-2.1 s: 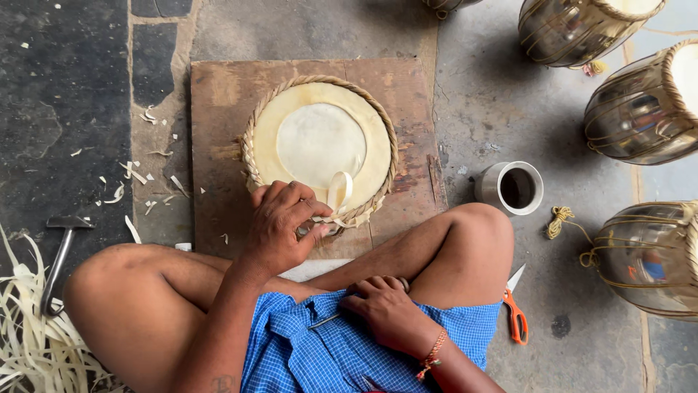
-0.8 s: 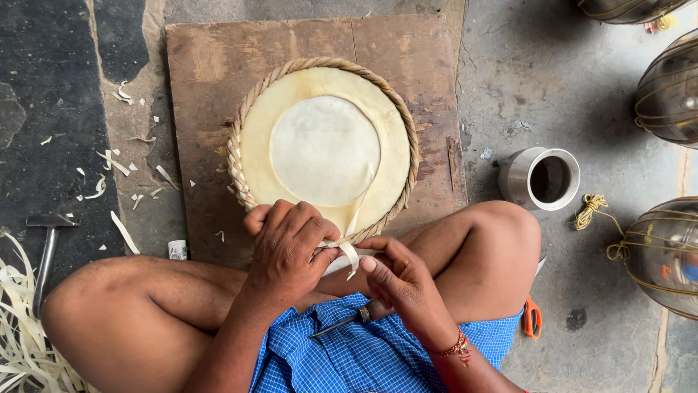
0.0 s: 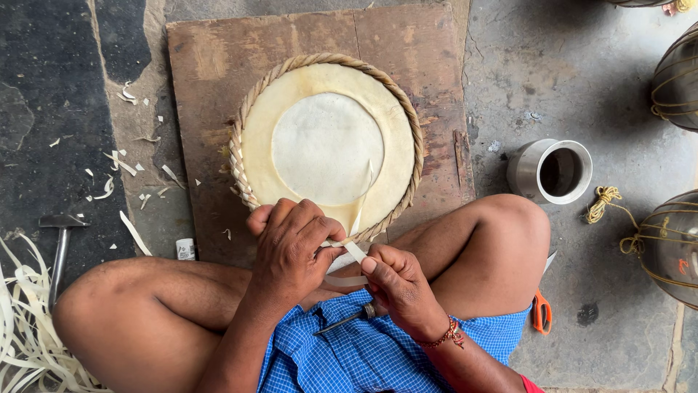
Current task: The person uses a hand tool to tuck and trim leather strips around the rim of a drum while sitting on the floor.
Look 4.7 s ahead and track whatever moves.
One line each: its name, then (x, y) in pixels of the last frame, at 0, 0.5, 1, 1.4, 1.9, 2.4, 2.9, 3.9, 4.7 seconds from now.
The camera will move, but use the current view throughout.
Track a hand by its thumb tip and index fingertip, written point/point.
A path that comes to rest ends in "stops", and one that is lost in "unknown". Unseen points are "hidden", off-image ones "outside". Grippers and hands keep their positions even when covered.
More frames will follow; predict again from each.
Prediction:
metal drum with cream hide head and braided rim: (327, 148) (327, 163) (323, 163) (321, 158) (320, 148) (314, 144) (310, 144) (316, 148) (314, 168)
awl with dark wooden handle: (369, 312) (368, 325) (571, 311) (493, 218) (420, 161) (432, 182) (433, 293) (366, 294) (383, 317)
thin cream leather strip: (356, 252) (367, 278) (368, 273) (362, 274) (357, 261) (351, 258) (348, 256) (347, 235) (347, 253)
left hand: (343, 250)/(337, 237) (342, 257)/(335, 243) (340, 255)/(337, 240) (348, 248)/(341, 239) (338, 241)/(339, 236) (336, 237)/(336, 234) (330, 237)/(333, 230) (343, 234)/(338, 223) (351, 195)/(349, 191)
right hand: (367, 261)/(379, 284) (398, 316)/(383, 300) (582, 329)/(612, 289) (561, 197)/(572, 141) (480, 111)/(473, 89) (500, 137)/(498, 129) (439, 320)/(442, 280) (375, 300)/(362, 262) outside

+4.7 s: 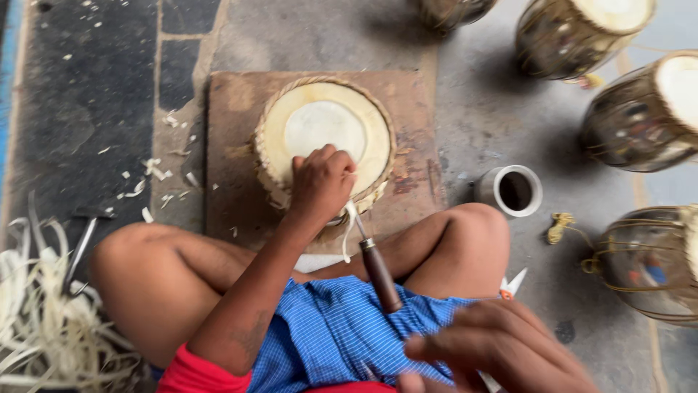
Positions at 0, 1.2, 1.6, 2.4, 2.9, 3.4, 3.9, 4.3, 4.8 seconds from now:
metal drum with cream hide head and braided rim: (325, 151) (336, 136) stops
awl with dark wooden handle: (374, 262) (374, 262) (379, 250) (377, 249) (380, 247) (381, 244) (383, 242) (384, 240) (386, 237)
thin cream leather strip: (350, 224) (356, 193) (360, 207) stops
left hand: (354, 175)/(352, 170) (361, 190)/(352, 196) (349, 186)/(341, 188) (352, 185)/(344, 190) (353, 183)/(344, 189) (354, 185)/(346, 190) (358, 186)/(349, 194) stops
right hand: (417, 364)/(395, 327) (364, 195)/(356, 182) (368, 265)/(374, 227) stops

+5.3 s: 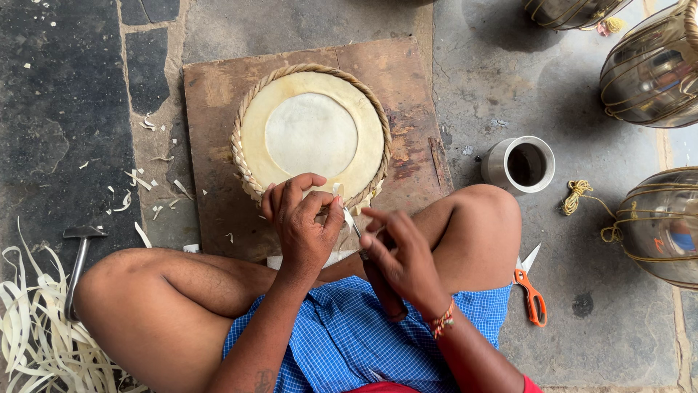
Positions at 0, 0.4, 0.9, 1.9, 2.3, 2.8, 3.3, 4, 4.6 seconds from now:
metal drum with cream hide head and braided rim: (311, 142) (307, 139) (308, 138) (309, 147) (309, 141) (303, 144) (293, 170) (282, 153) (274, 152)
awl with dark wooden handle: (376, 275) (339, 274) (339, 274) (339, 274) (339, 274) (339, 274) (365, 257) (338, 192) (326, 188)
thin cream leather strip: (348, 219) (336, 199) (343, 208) (338, 235) (344, 226) (341, 231) (324, 156) (297, 40) (318, 29)
left hand: (338, 201)/(332, 207) (336, 202)/(332, 207) (338, 203)/(333, 203) (319, 226)/(318, 212) (318, 218)/(316, 211) (308, 214)/(311, 211) (301, 130)/(280, 141) (292, 109)/(285, 122) (286, 120)/(279, 124)
right hand: (362, 239)/(364, 210) (347, 199)/(348, 194) (362, 202)/(371, 195) (360, 234)/(357, 241) (361, 233)/(365, 250) (370, 254)/(373, 254) (374, 276)/(378, 245) (360, 220)/(356, 176) (323, 215)/(337, 164)

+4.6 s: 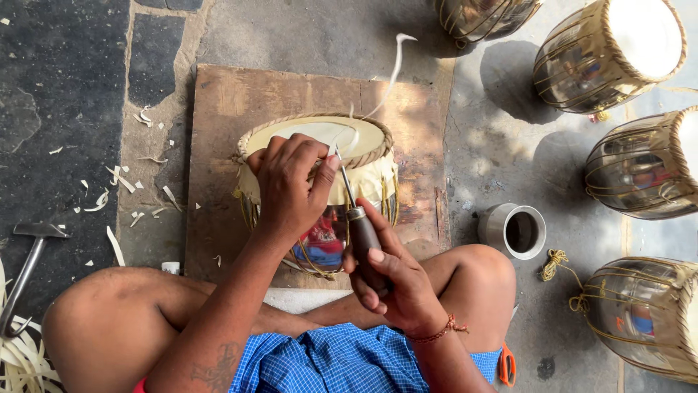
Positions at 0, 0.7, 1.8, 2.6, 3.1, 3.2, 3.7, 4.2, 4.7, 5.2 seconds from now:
metal drum with cream hide head and braided rim: (318, 188) (354, 183) (352, 186) (344, 190) (349, 191) (349, 191) (347, 190) (346, 189) (328, 187) (341, 182)
awl with dark wooden handle: (362, 231) (378, 276) (378, 276) (378, 276) (378, 276) (378, 276) (378, 276) (375, 268) (368, 297) (369, 312)
thin cream leather strip: (393, 79) (377, 217) (371, 188) (365, 197) (362, 189) (362, 189) (364, 194) (356, 177) (332, 110) (359, 157)
left hand: (339, 159)/(329, 160) (379, 211)/(381, 205) (383, 218)/(376, 199) (380, 221)/(372, 212) (371, 212)/(360, 214) (371, 213)/(360, 213) (381, 220)/(368, 215) (379, 201)/(371, 193) (338, 146)/(332, 135) (360, 194)/(360, 181)
right hand: (349, 255)/(371, 206) (393, 230)/(394, 232) (392, 213)/(388, 203) (385, 227)/(399, 189) (395, 220)/(402, 200) (395, 220)/(398, 204) (389, 219)/(392, 214) (388, 248)/(406, 237) (365, 317)/(365, 274) (406, 237)/(387, 227)

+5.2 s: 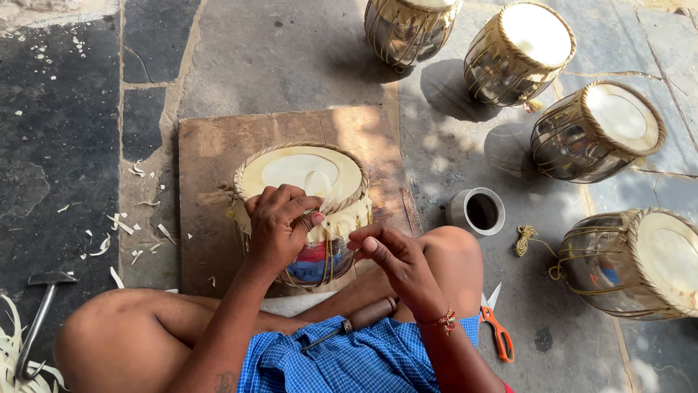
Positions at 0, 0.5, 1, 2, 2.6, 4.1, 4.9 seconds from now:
metal drum with cream hide head and braided rim: (304, 210) (296, 210) (288, 206) (294, 211) (287, 210) stops
awl with dark wooden handle: (358, 321) (358, 321) (358, 321) (358, 321) (348, 326) (335, 251) (319, 237)
thin cream leather strip: (321, 186) (282, 180) (295, 234) (294, 216) (324, 234) stops
left hand: (323, 216)/(320, 205) (321, 216)/(321, 205) (309, 205)/(301, 191) (315, 211)/(312, 193) (307, 180)/(293, 188) (326, 200)/(294, 184) (315, 191)/(298, 186)
right hand: (367, 246)/(353, 242) (329, 233)/(339, 227) (354, 267)/(363, 273) (325, 257)/(338, 255) (357, 320)/(358, 301) (347, 256)/(338, 231) (323, 251)/(333, 210)

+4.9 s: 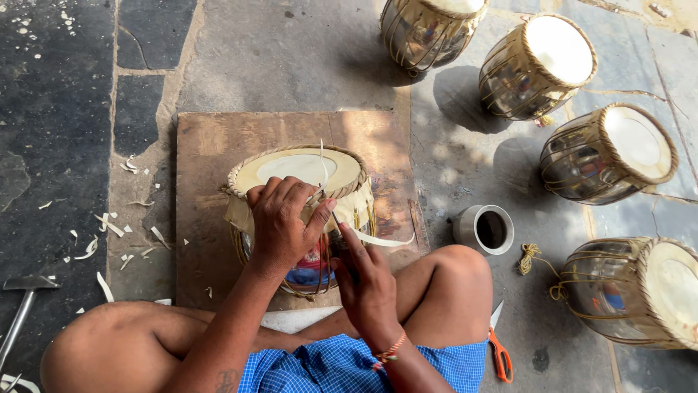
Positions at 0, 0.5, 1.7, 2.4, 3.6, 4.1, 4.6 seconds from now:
metal drum with cream hide head and braided rim: (302, 216) (325, 219) (327, 232) (327, 229) (307, 228) (326, 216) (328, 216)
awl with dark wooden handle: (346, 253) (380, 313) (380, 313) (380, 313) (360, 352) (378, 333) (378, 333)
thin cream leather strip: (378, 241) hidden (376, 289) (352, 257) (356, 238) (367, 257) (353, 230)
left hand: (333, 202)/(316, 195) (353, 235)/(360, 228) (353, 259)/(346, 256) (362, 264)/(353, 253) (316, 196)/(315, 170) (348, 236)/(353, 218) (351, 235)/(359, 219)
right hand: (335, 263)/(349, 221) (395, 250)/(373, 261) (375, 259)/(372, 244) (365, 257)/(372, 234) (346, 355)/(340, 329) (359, 271)/(363, 258) (359, 248)/(366, 250)

